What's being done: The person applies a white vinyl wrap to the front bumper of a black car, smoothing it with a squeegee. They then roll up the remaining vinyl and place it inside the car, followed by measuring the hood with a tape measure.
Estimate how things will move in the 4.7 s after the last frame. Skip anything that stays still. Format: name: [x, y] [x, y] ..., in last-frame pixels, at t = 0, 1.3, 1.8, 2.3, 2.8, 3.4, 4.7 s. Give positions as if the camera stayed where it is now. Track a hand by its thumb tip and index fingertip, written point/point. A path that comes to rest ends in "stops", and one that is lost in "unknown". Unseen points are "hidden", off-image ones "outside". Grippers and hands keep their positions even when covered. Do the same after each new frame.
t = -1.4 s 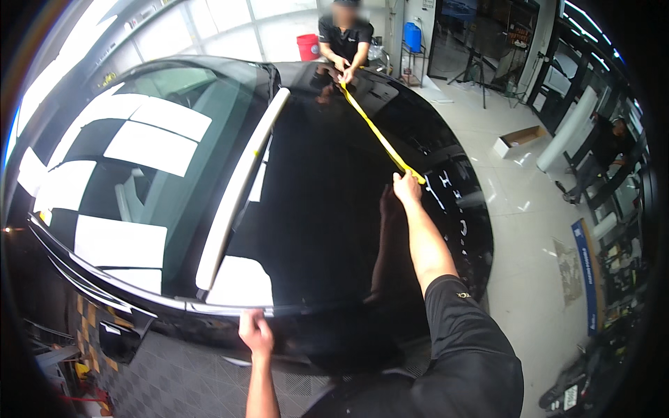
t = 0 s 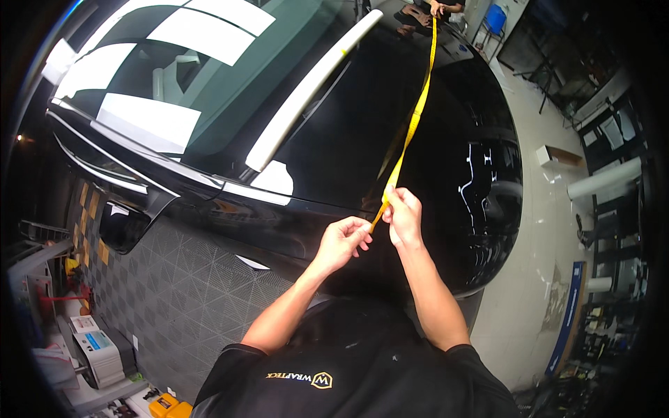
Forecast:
yellow tape measure: [417, 113] [323, 104] [329, 86] [309, 115] [340, 19] [351, 22] [328, 81]
white vinyl roll: [311, 82] [311, 82] [311, 82] [311, 82] [311, 82] [318, 75] [516, 202]
left hand: [368, 226]/[371, 226] [261, 191]/[267, 193] [251, 190]/[249, 184] [251, 189]/[251, 184] [261, 187]/[255, 187] [254, 190]/[247, 190] [251, 184]/[246, 183]
right hand: [387, 185]/[387, 195] [286, 185]/[280, 173] [266, 177]/[271, 171] [264, 179]/[267, 175] [264, 177]/[264, 170] [270, 121]/[291, 120] [452, 303]/[471, 290]

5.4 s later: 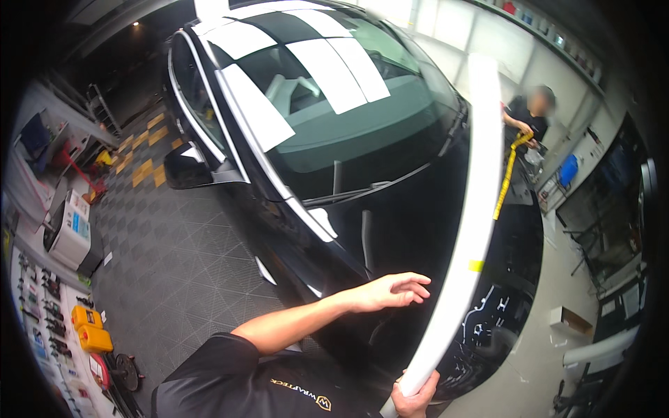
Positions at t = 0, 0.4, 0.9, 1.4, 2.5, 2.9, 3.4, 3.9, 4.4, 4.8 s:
white vinyl roll: [470, 246] [174, 202] [147, 136] [105, 196] [101, 125] [107, 114] [128, 83] [137, 68] [166, 50] [188, 41]
left hand: [414, 298]/[428, 281] [194, 232]/[200, 220] [135, 165]/[137, 161] [115, 196]/[116, 198] [107, 120]/[109, 120] [106, 121]/[110, 124] [131, 85]/[133, 86] [137, 74]/[139, 74] [158, 55]/[160, 54] [183, 44]/[185, 44]
right hand: [400, 380]/[417, 368] [282, 341]/[288, 315] [169, 247]/[173, 238] [157, 200]/[159, 195] [135, 129]/[135, 130] [131, 114]/[132, 115] [141, 98]/[143, 97] [149, 78]/[151, 77] [205, 46]/[207, 47] [205, 44]/[208, 45]

